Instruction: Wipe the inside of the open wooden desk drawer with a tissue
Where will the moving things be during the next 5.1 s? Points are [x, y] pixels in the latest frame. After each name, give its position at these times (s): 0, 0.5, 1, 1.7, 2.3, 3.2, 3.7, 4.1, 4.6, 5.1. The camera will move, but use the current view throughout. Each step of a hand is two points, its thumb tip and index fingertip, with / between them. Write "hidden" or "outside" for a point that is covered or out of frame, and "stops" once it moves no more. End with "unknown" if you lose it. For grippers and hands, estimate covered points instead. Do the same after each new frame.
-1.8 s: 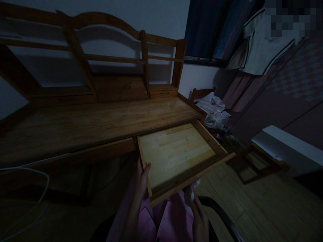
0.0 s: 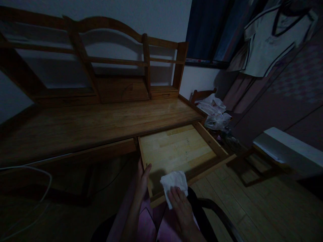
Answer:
white tissue: [174, 186] [174, 187] [167, 189] [154, 204] [167, 201] [170, 200] [171, 200] [172, 202] [162, 197] [167, 190]
right hand: [176, 210]/[169, 196] [176, 209]/[169, 193] [173, 204]/[164, 191] [160, 231]/[151, 214] [174, 214]/[165, 206] [176, 215]/[167, 203] [178, 216]/[169, 204] [176, 223]/[171, 212] [169, 218]/[161, 202] [180, 216]/[169, 200]

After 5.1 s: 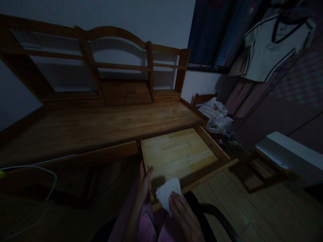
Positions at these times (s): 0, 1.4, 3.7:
white tissue: [169, 193] hidden [232, 167]

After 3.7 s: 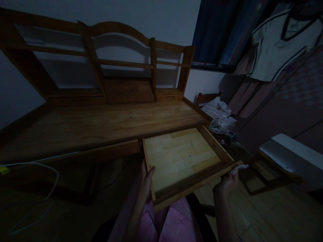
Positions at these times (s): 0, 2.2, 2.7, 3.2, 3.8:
white tissue: [237, 169] [162, 217] [179, 207] [201, 197] [208, 192]
right hand: [228, 171]/[234, 165] [166, 219]/[164, 213] [184, 207]/[181, 203] [205, 193]/[205, 189] [212, 192]/[211, 185]

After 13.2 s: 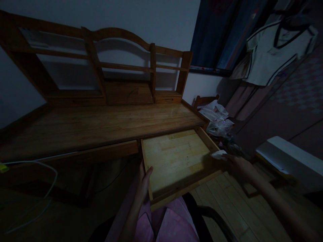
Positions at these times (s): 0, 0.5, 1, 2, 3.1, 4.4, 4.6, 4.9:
white tissue: [219, 155] [217, 164] [211, 166] [217, 165] [209, 168] [208, 168] stops
right hand: [228, 161]/[222, 156] [224, 165]/[220, 162] [220, 168]/[215, 166] [226, 164]/[222, 160] [218, 166]/[212, 165] [216, 169]/[210, 165] unknown

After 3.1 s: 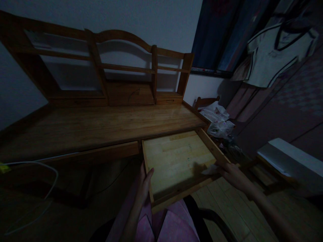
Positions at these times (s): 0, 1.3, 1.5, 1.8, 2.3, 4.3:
white tissue: [210, 170] [209, 170] [209, 171] [208, 171] [207, 171] [163, 193]

